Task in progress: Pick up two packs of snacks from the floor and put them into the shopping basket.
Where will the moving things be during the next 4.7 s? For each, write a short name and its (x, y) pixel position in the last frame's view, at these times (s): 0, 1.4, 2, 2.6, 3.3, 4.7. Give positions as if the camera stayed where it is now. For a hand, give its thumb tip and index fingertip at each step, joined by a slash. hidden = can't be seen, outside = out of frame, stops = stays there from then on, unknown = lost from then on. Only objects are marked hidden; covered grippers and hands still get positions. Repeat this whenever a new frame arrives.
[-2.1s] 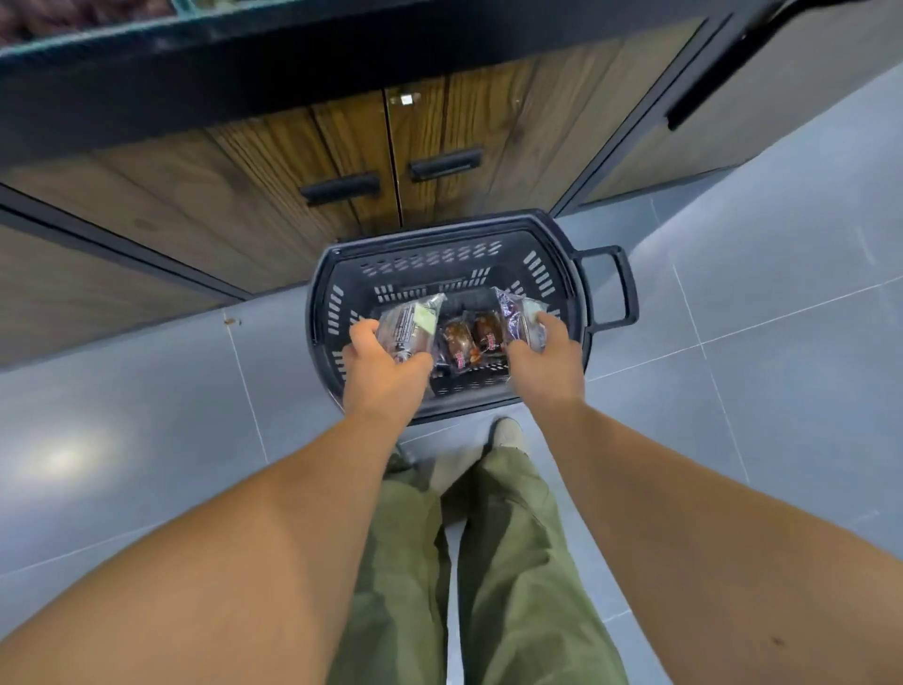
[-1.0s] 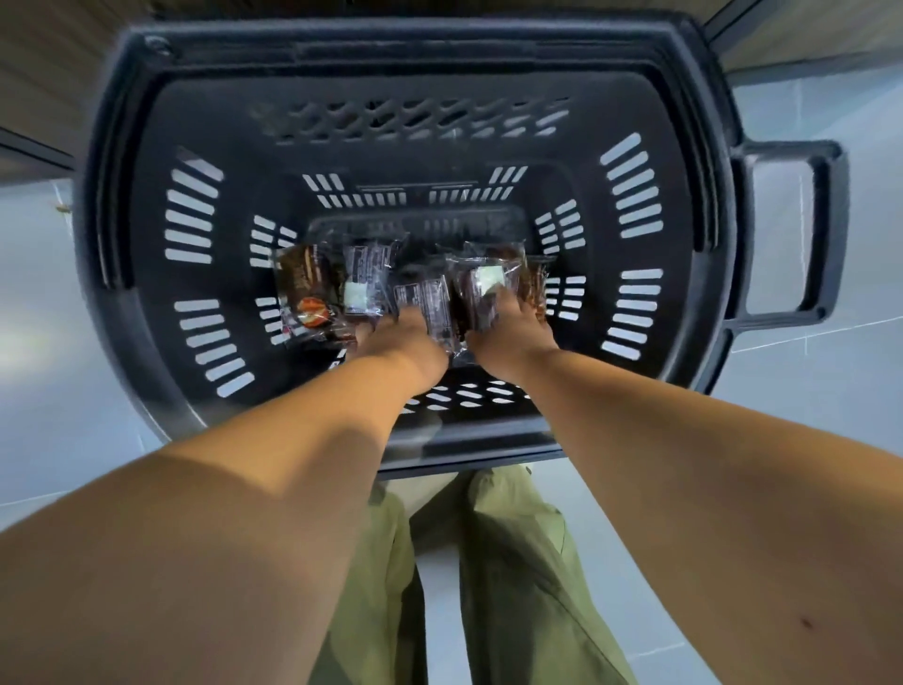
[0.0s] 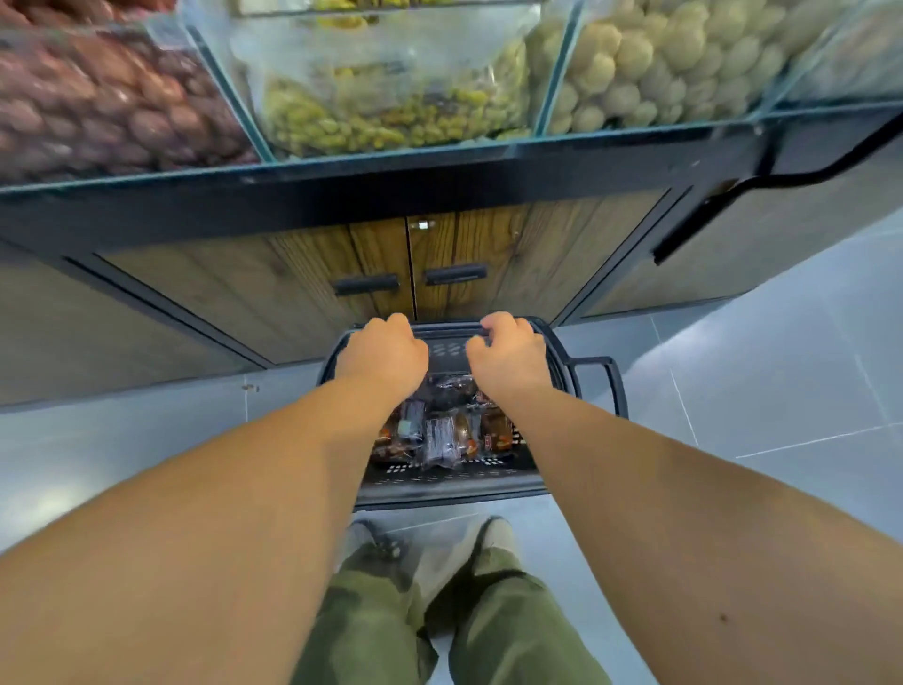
left hand: (406, 330)/(400, 334) outside unknown
right hand: (480, 332)/(484, 319) (29, 460)/(53, 413) unknown

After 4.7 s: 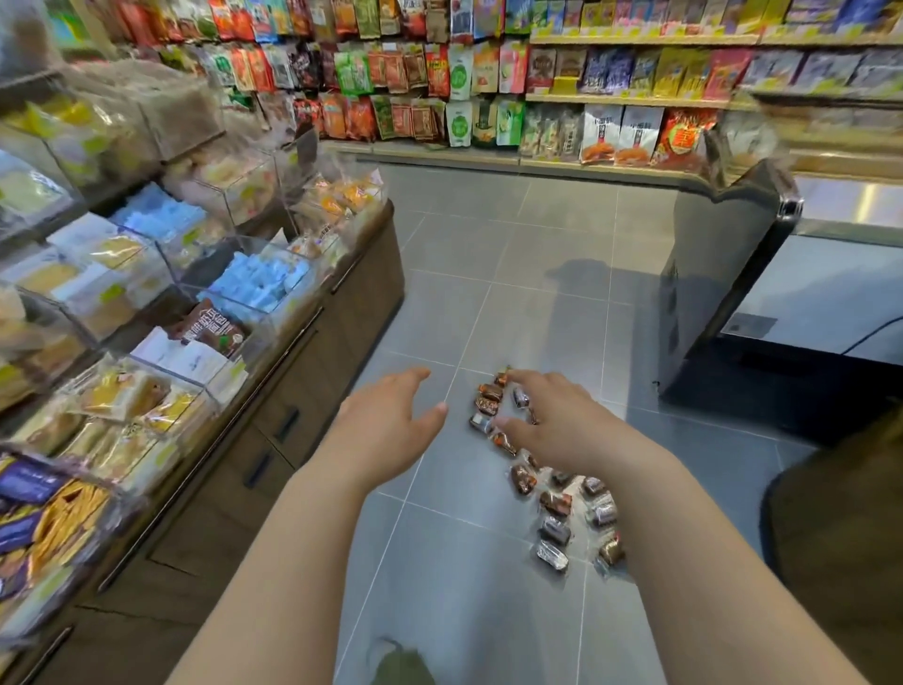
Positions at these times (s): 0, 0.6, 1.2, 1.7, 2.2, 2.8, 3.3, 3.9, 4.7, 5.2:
brown snack pack with orange print: (490, 393) (490, 393) (490, 393) (490, 393) (490, 393) (490, 393) (490, 393) (494, 386) (485, 371) (521, 318)
brown snack pack with orange print: (485, 407) (485, 407) (485, 407) (485, 407) (485, 407) (485, 407) (485, 407) (487, 406) (495, 400) (531, 345)
left hand: (445, 398)/(427, 360) (435, 241)/(436, 233) (495, 202)/(499, 201) (521, 209)/(531, 211) (508, 284)/(521, 282) (481, 361)/(496, 364) (481, 393)/(501, 389) (490, 385)/(500, 378) (482, 369)/(494, 367) (518, 317)/(519, 316)
right hand: (493, 415)/(506, 368) (465, 260)/(484, 252) (511, 212)/(527, 218) (530, 222)/(546, 233) (521, 297)/(526, 309) (495, 372)/(500, 387) (494, 395)/(499, 408) (487, 392)/(490, 415) (491, 389)/(501, 406) (527, 330)/(539, 347)

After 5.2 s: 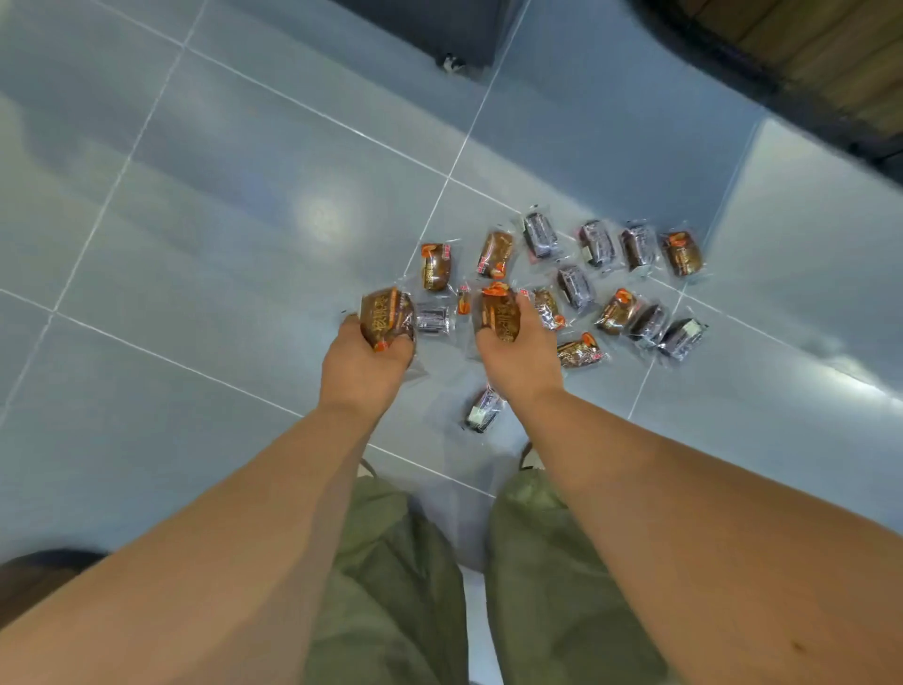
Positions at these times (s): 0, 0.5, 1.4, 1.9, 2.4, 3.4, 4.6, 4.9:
brown snack pack with orange print: (385, 316) hidden hidden hidden hidden hidden hidden outside

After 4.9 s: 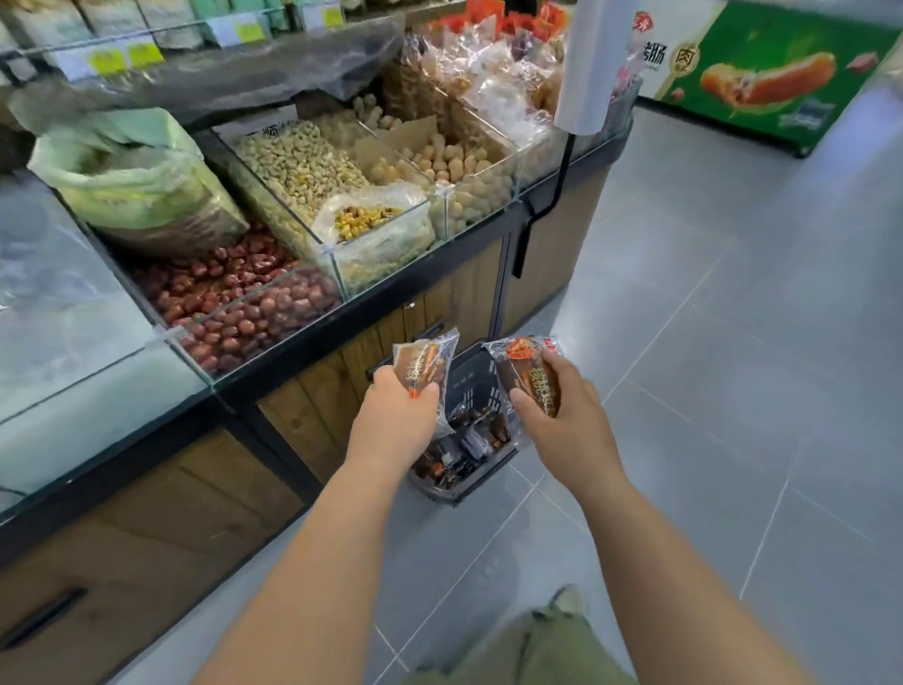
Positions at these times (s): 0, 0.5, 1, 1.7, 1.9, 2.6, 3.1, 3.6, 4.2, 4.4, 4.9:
brown snack pack with orange print: (422, 367) (434, 329) (434, 403) (431, 462) (437, 463) (442, 464) (442, 464) (442, 464) hidden hidden hidden
brown snack pack with orange print: (529, 376) (501, 306) (472, 385) (449, 447) (451, 448) (456, 449) (456, 449) (456, 449) hidden hidden hidden
left hand: (428, 377)/(399, 362) (441, 336)/(419, 335) (445, 410)/(430, 411) (444, 466)/(426, 474) (446, 468)/(446, 474) (405, 341)/(411, 345) (381, 182)/(386, 209) (381, 218)/(393, 248) outside unknown
right hand: (516, 383)/(542, 338) (494, 312)/(497, 292) (473, 390)/(468, 377) (450, 453)/(451, 440) (459, 458)/(450, 447) (433, 332)/(426, 330) (428, 175)/(415, 172) (431, 182)/(409, 184) outside outside unknown

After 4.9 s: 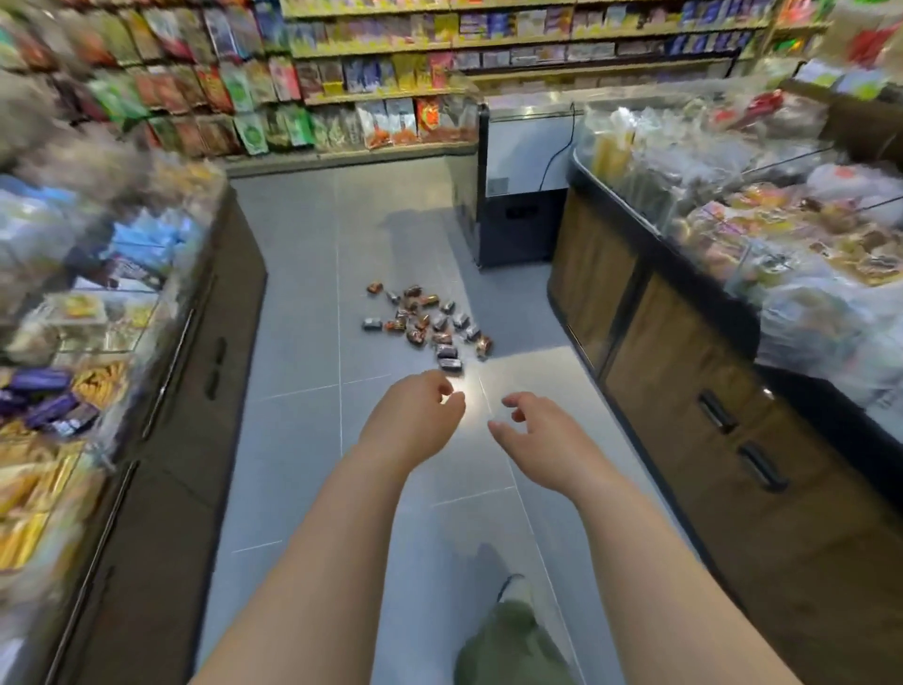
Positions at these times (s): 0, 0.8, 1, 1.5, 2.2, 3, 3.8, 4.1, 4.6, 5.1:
dark snack pack with white text: (372, 323) (372, 323) (372, 323) (372, 323) (372, 323) (372, 323) (372, 323) (376, 323) (363, 273) (352, 164)
brown snack pack with orange print: (395, 325) (395, 325) (395, 325) (395, 325) (395, 325) (395, 325) (395, 325) (394, 326) (384, 273) (376, 164)
left hand: (458, 385)/(450, 383) (384, 233)/(375, 231) (351, 212)/(345, 212) (333, 186)/(330, 184) (343, 188)/(343, 186) (354, 278)/(355, 276) (370, 328)/(377, 319) (371, 326)/(375, 318) (365, 275)/(355, 272) (357, 165)/(345, 163)
right hand: (488, 416)/(501, 395) (409, 223)/(411, 224) (378, 207)/(382, 208) (357, 184)/(364, 185) (362, 181)/(368, 180) (376, 273)/(383, 266) (395, 326)/(394, 320) (396, 327)/(396, 321) (377, 273)/(390, 271) (368, 164)/(378, 166)

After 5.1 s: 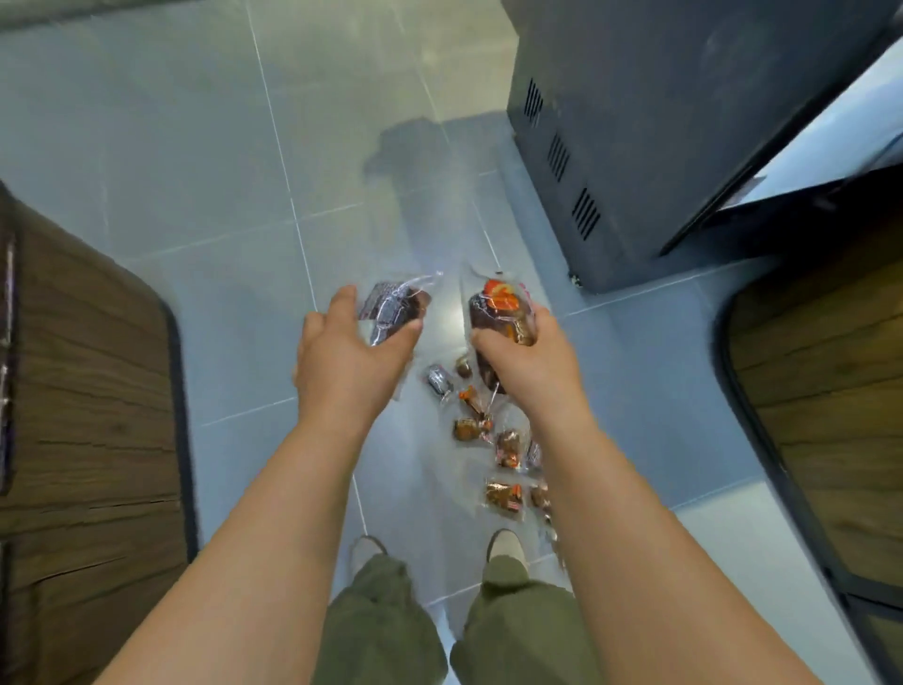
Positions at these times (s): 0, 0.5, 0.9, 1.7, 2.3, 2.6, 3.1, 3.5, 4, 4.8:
dark snack pack with white text: (392, 311) (564, 34) (762, 139) outside hidden hidden hidden hidden hidden hidden
brown snack pack with orange print: (501, 322) (857, 107) outside outside hidden hidden hidden hidden hidden hidden
left hand: (417, 320)/(354, 281) (677, 46)/outside (819, 224)/(707, 62) outside unknown
right hand: (473, 331)/(495, 311) (835, 52)/(860, 52) outside outside unknown

